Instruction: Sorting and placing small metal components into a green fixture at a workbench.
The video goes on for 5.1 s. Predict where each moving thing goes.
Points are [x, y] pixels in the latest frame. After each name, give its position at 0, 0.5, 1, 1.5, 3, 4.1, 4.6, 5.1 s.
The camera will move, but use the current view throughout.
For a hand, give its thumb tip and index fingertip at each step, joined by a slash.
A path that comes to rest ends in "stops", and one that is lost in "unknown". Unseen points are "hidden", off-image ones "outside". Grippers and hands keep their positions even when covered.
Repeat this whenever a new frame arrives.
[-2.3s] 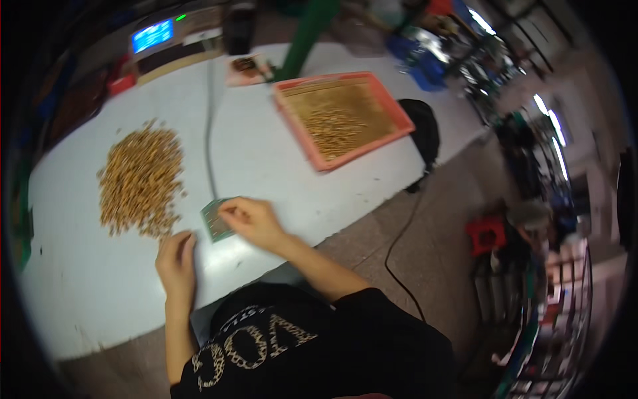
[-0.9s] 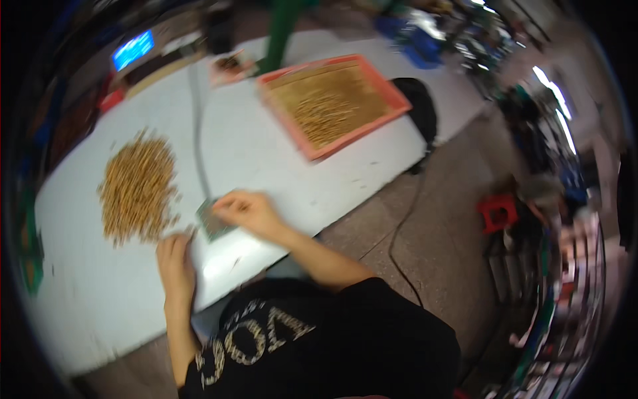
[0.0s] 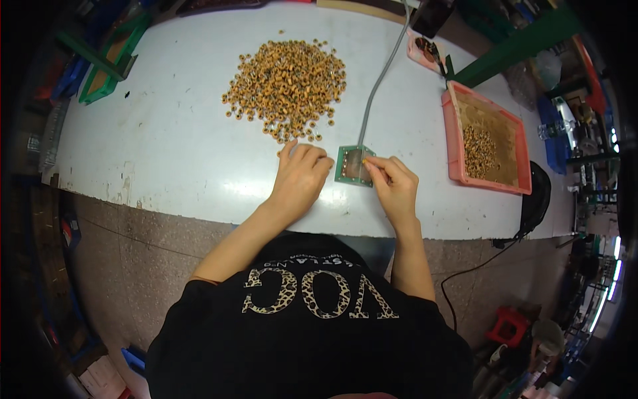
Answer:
handful of yellow ring coils: hidden hidden hidden hidden [393, 181] hidden [417, 158] hidden
left hand: [326, 173]/[331, 164] [327, 173]/[330, 162] [325, 168]/[329, 160] [327, 159]/[328, 150] [326, 182]/[329, 175] [267, 265]/[263, 264] [275, 253]/[273, 254] [298, 244]/[297, 244]
right hand: [370, 167]/[370, 161] [371, 166]/[371, 160] [371, 168]/[371, 162] [367, 168]/[368, 163] [366, 177]/[364, 171] [397, 147]/[393, 144] [424, 149]/[420, 148] [422, 150]/[415, 151]

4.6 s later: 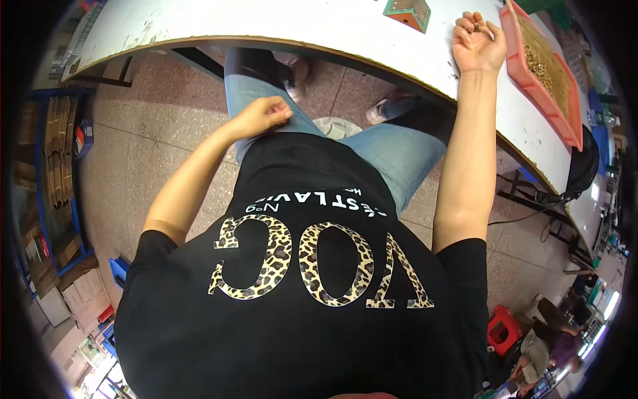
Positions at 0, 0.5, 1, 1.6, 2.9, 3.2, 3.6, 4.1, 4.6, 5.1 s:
left hand: [290, 118]/[287, 121] [320, 118]/[319, 120] [314, 117]/[314, 121] [297, 169]/[289, 162] [303, 165]/[293, 158] [304, 164]/[293, 154] [290, 156]/[284, 145] [397, 29]/[396, 25] outside [410, 27]/[413, 19]
right hand: [485, 19]/[482, 15] [483, 20]/[476, 16] [332, 111]/[329, 124] [382, 102]/[380, 106] [367, 77]/[368, 76] [329, 78]/[329, 76] [297, 132]/[294, 128] [403, 34]/[399, 25] [404, 9]/[397, 3] [426, 33]/[425, 26]

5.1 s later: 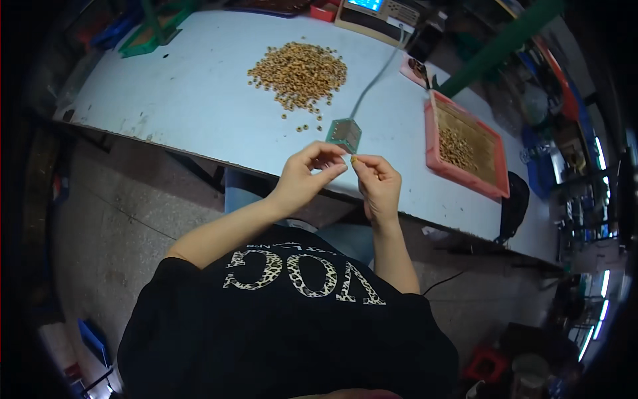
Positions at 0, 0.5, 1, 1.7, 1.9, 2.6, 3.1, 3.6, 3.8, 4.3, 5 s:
small yellow ring coil: [353, 159] [347, 152] [362, 137] [357, 140] [357, 139] [358, 138] [355, 138] [355, 137] [354, 138] hidden hidden
small yellow ring coil: hidden hidden hidden hidden hidden [328, 145] [327, 147] [333, 149] [333, 148] [344, 148] [362, 136]
handful of yellow ring coils: hidden [370, 167] [382, 149] [378, 154] [375, 154] [379, 152] hidden hidden hidden [373, 149] [381, 151]
left hand: [340, 168]/[343, 161] [341, 164]/[341, 161] [320, 138]/[328, 127] [324, 148]/[328, 142] [326, 149]/[330, 143] [324, 150]/[330, 144] [324, 150]/[330, 144] [328, 155]/[332, 147] [329, 155]/[331, 147] [336, 149]/[338, 148] [316, 138]/[314, 129]
right hand: [354, 166]/[353, 159] [350, 159]/[350, 151] [364, 143]/[364, 138] [360, 145]/[361, 138] [359, 145]/[360, 139] [361, 145]/[361, 139] [359, 143]/[359, 135] [357, 144]/[357, 136] [357, 143]/[357, 136] [364, 141]/[362, 135] [365, 141]/[364, 135]

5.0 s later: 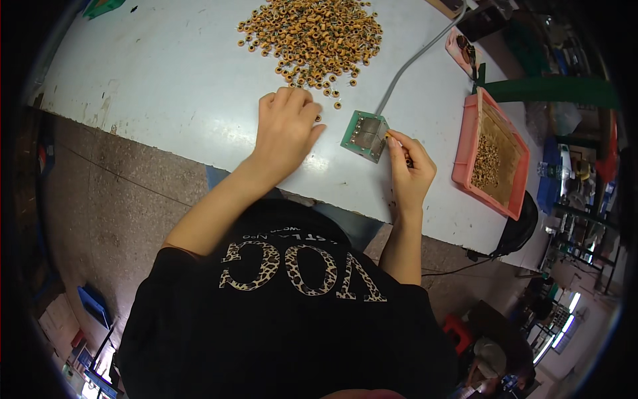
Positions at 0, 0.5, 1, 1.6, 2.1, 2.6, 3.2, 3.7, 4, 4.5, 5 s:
small yellow ring coil: [318, 118] [338, 104] [353, 143] [388, 135] [381, 130] [380, 133] hidden hidden hidden hidden hidden
small yellow ring coil: [310, 121] [310, 121] [310, 121] [310, 121] [314, 131] [339, 137] [376, 142] [381, 131] [378, 132] hidden hidden
small yellow ring coil: hidden hidden [337, 105] [337, 105] [337, 105] [337, 105] [337, 105] [342, 116] [345, 123] [366, 152] [385, 135]
small yellow ring coil: [288, 99] [288, 99] [288, 99] [288, 99] [288, 99] [288, 99] [288, 99] [288, 99] [288, 99] [288, 99] [303, 108]
handful of yellow ring coils: [408, 160] [400, 156] [405, 161] [409, 158] [401, 155] [400, 155] [400, 161] [402, 153] [399, 156] [395, 165] [405, 158]
left hand: [328, 128]/[327, 116] [332, 126]/[333, 117] [346, 144]/[350, 134] [314, 137]/[323, 131] [308, 139]/[314, 130] [332, 142]/[335, 135] [349, 138]/[354, 129] [338, 115]/[336, 112] [337, 130]/[341, 123] [357, 157]/[361, 147] [303, 118]/[303, 111]
right hand: [391, 142]/[392, 133] [384, 141]/[384, 131] [393, 145]/[391, 133] [390, 143]/[390, 133] [384, 139]/[384, 131] [382, 141]/[382, 133] [378, 145]/[378, 136] [383, 139]/[384, 130] [381, 141]/[383, 134] [374, 156]/[370, 147] [389, 140]/[388, 134]

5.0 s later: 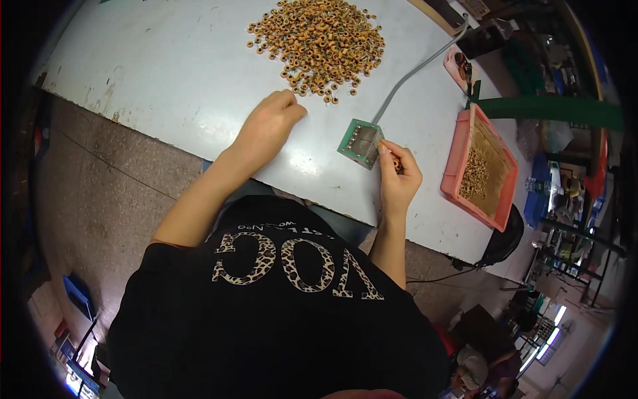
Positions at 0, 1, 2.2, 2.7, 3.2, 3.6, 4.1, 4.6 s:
small yellow ring coil: [306, 112] [333, 133] [377, 141] hidden hidden hidden hidden hidden
small yellow ring coil: hidden hidden [350, 109] [357, 132] [383, 142] [377, 139] [374, 142] hidden
small yellow ring coil: hidden hidden hidden hidden hidden hidden [330, 115] [370, 151]
left hand: [304, 121]/[305, 115] [325, 136]/[327, 132] [342, 120]/[344, 111] [349, 136]/[354, 129] [333, 108]/[337, 101] [328, 122]/[331, 116] [326, 120]/[329, 112] [359, 150]/[363, 143]
right hand: [384, 148]/[384, 142] [380, 148]/[380, 141] [376, 148]/[380, 144] [395, 153]/[392, 148] [384, 150]/[386, 143] [379, 148]/[381, 141] [379, 149]/[381, 141] [374, 157]/[374, 147]

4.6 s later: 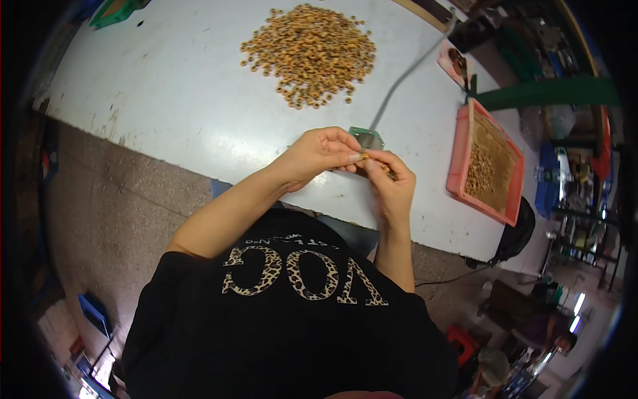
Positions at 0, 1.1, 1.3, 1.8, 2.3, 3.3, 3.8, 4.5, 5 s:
small yellow ring coil: [364, 157] [370, 146] [369, 146] [369, 148] [370, 147] [394, 155] hidden hidden hidden
small yellow ring coil: hidden [312, 147] [311, 148] [329, 150] [330, 149] [340, 158] [370, 155] [368, 148] [369, 148]
left hand: [353, 157]/[356, 149] [304, 152]/[312, 143] [300, 150]/[310, 143] [318, 158]/[323, 150] [324, 156]/[327, 147] [332, 163]/[336, 152] [343, 147]/[347, 136] unknown
right hand: [369, 163]/[368, 152] [372, 153]/[374, 147] [372, 153]/[374, 147] [372, 155]/[373, 150] [372, 153]/[374, 147] [388, 158]/[389, 152] [370, 161]/[370, 155] [372, 154]/[373, 149] [374, 153]/[375, 149]

